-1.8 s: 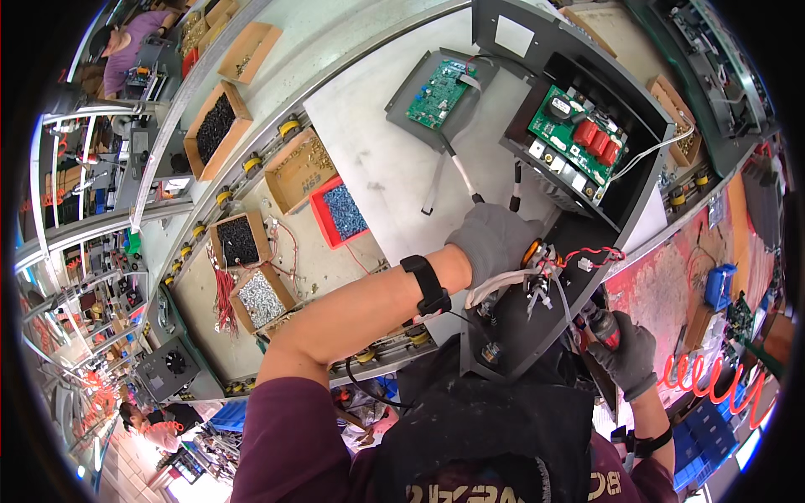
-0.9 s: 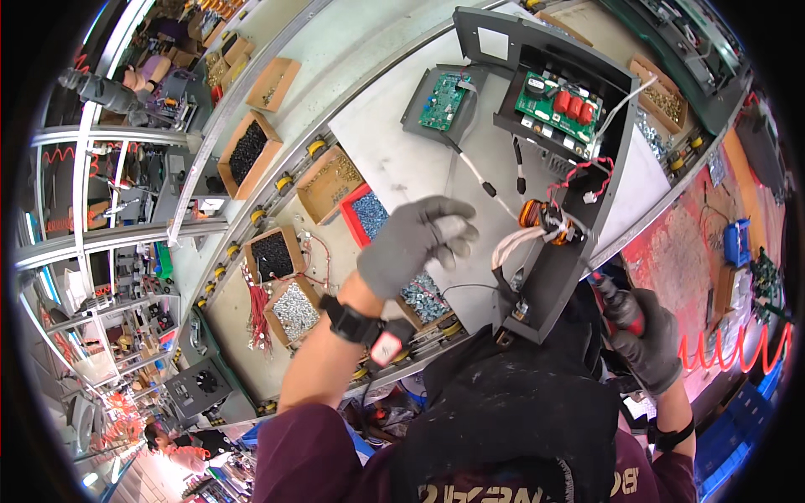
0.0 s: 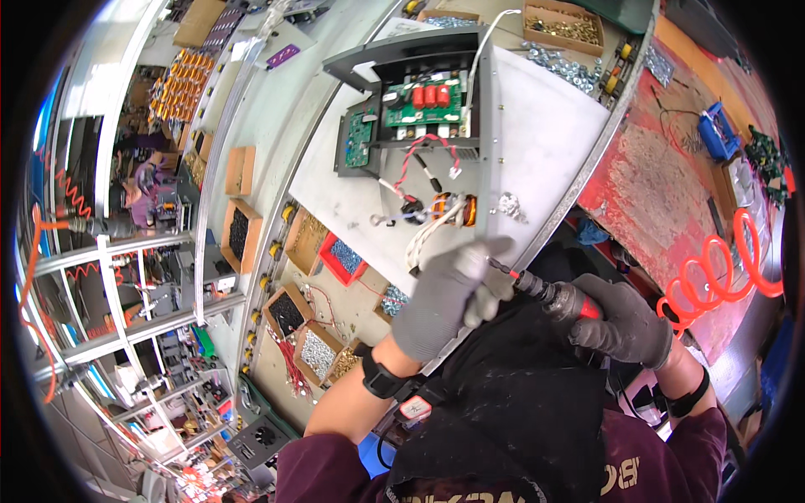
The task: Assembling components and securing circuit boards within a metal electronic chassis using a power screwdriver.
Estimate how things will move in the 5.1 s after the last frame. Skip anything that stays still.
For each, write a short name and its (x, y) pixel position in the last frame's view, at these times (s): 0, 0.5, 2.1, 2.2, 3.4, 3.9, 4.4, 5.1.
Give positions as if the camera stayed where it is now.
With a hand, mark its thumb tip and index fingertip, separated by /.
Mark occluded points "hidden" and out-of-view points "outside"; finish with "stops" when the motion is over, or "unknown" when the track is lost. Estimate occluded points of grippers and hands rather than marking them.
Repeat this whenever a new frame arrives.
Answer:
dark gray metal chassis: (459, 157) (459, 157) (459, 157) (459, 157) (465, 138) (384, 81) (475, 193) (442, 145)
red pneumatic screwdriver: (569, 301) (559, 243) (547, 226) (546, 226) hidden hidden hidden (612, 191)
gray pneumatic wrench with long socket: (114, 227) (114, 227) (114, 227) (114, 227) (114, 227) (120, 222) (54, 223) (519, 38)
left hand: (483, 242)/(501, 257) (437, 219)/(446, 192) (454, 223)/(455, 199) (454, 223)/(455, 199) (480, 277)/(485, 266) (458, 285)/(480, 272) (468, 271)/(479, 270) (428, 261)/(433, 252)
right hand: (572, 341)/(573, 299) (569, 275)/(576, 237) (560, 243)/(563, 216) (560, 244)/(563, 216) (274, 80)/(259, 47) (135, 242)/(136, 220) (55, 255)/(63, 242) outside

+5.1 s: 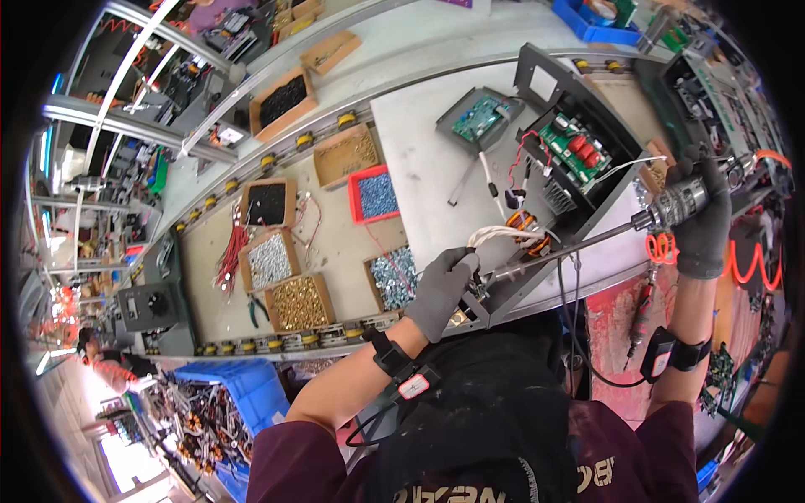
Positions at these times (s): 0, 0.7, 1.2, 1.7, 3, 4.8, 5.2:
dark gray metal chassis: (560, 195) (554, 196) (554, 203) (553, 204) (559, 176) (529, 205) (507, 212)
gray pneumatic wrench with long socket: (679, 201) (616, 188) (616, 193) (613, 192) hidden hidden hidden
left hand: (472, 263)/(472, 257) (468, 260)/(471, 254) (455, 256)/(459, 250) (452, 259)/(453, 250) (395, 256)/(403, 251) (438, 298)/(409, 267) (394, 264)/(377, 258)
right hand: (710, 157)/(693, 141) (620, 151)/(612, 153) stops

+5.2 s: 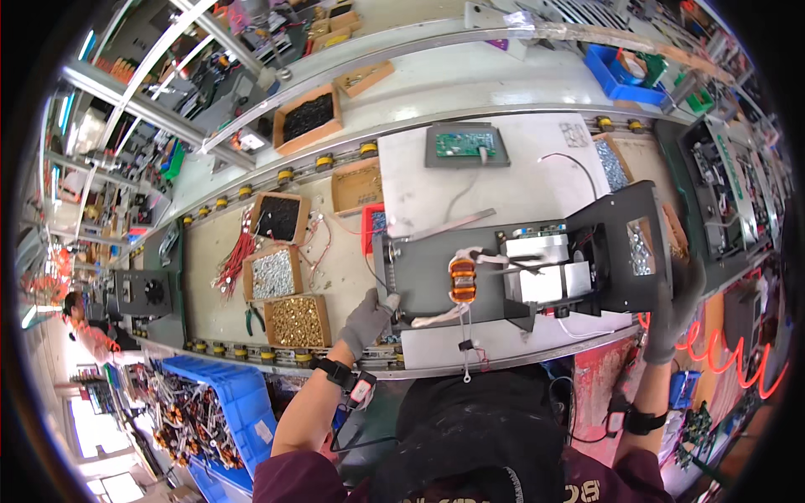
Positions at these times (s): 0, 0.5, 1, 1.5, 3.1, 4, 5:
dark gray metal chassis: (518, 270) (496, 276) (504, 255) stops
left hand: (401, 300)/(385, 290) (387, 261)/(384, 264) (399, 272)/(393, 264) (305, 272)/(303, 267) (310, 322)/(308, 320) (341, 279)/(340, 274) (317, 366)/(330, 367)
right hand: (662, 276)/(677, 247) (649, 353)/(655, 339) (640, 333)/(645, 322) (620, 360)/(630, 352) (581, 367)/(587, 359) unknown

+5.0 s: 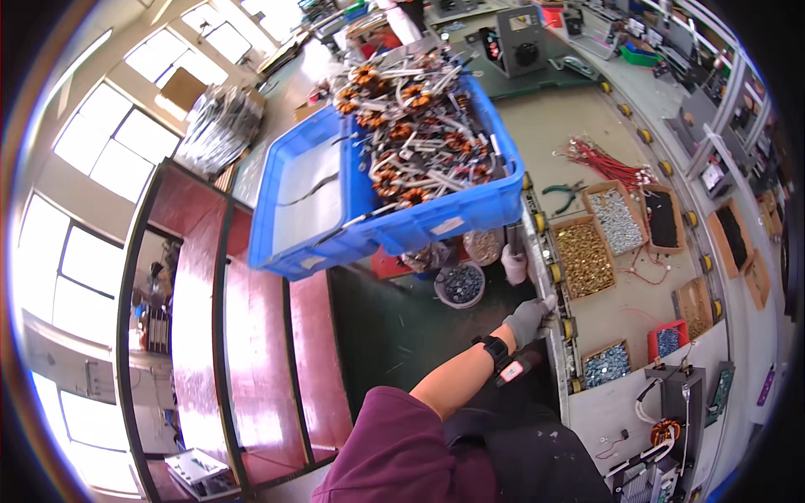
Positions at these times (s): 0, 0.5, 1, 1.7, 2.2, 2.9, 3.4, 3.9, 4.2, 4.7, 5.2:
left hand: (554, 296)/(553, 310) (476, 349)/(478, 353) (511, 332)/(509, 347) (587, 294)/(580, 290) (574, 287)/(572, 274) (582, 234)/(573, 245) (597, 306)/(603, 310) (595, 362)/(596, 354) (646, 431)/(638, 426) (656, 476)/(648, 471) (678, 464)/(672, 454)

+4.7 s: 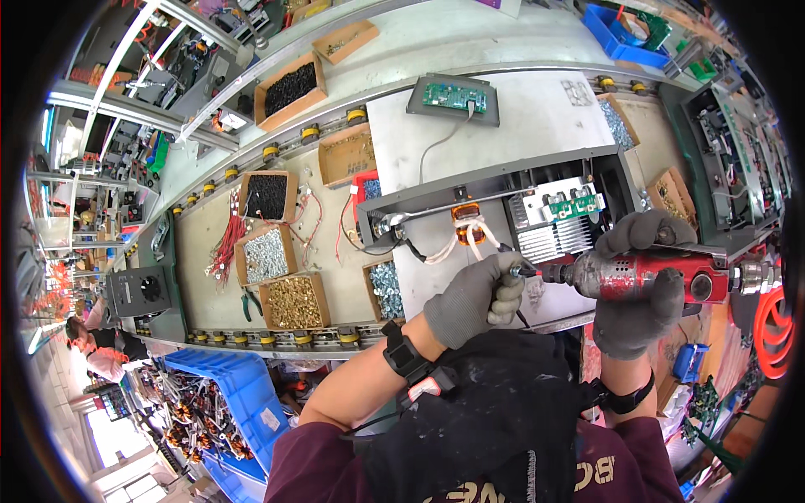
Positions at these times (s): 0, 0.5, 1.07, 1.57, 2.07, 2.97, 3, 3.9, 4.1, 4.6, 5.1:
red pneumatic screwdriver: (642, 277) (634, 219) (646, 202) (609, 194) (591, 181) (641, 314) (642, 316) (656, 271) (660, 272) (658, 231) (645, 205)
left hand: (518, 257)/(498, 284) (506, 222)/(492, 226) (484, 229)/(482, 222) (484, 223)/(486, 222) (487, 226)/(484, 221) (538, 244)/(550, 272) (537, 244)/(549, 268) (516, 261)/(517, 254) (515, 255)/(518, 248) (531, 244)/(524, 241) (533, 260)/(541, 242)
right hand: (676, 278)/(652, 229) (661, 193)/(638, 188) (678, 181)/(658, 165) (589, 184)/(595, 151) (553, 176)/(567, 155) (638, 321)/(651, 274) (635, 325)/(651, 277) (664, 254)/(657, 234) (664, 262)/(662, 236) (654, 225)/(664, 191) (611, 195)/(629, 161)

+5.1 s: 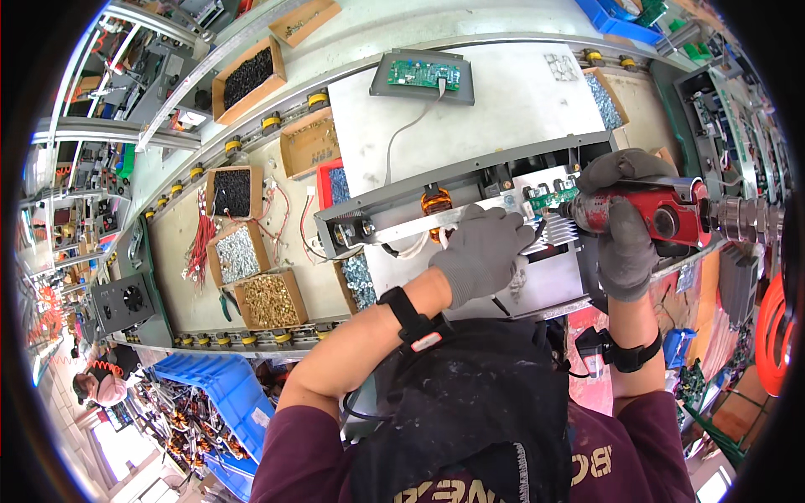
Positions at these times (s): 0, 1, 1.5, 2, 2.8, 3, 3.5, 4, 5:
red pneumatic screwdriver: (642, 214) (643, 370) (644, 408) (643, 420) (682, 367) (686, 331) (669, 221) (656, 192) (702, 293)
left hand: (512, 256)/(520, 237) (503, 252)/(520, 256) (524, 284)/(536, 297) (548, 291)/(549, 321) (538, 275)/(537, 273) (551, 260)/(550, 253) (546, 244)/(549, 223) (534, 246)/(541, 221) (294, 186)/(296, 178)
right hand: (603, 198)/(626, 160) (650, 389)/(677, 317) (643, 428)/(676, 365) (637, 438)/(665, 380) (691, 378)/(709, 329) (684, 331)/(707, 292) (653, 203)/(670, 179) (622, 174)/(637, 155) (692, 289)/(691, 247)

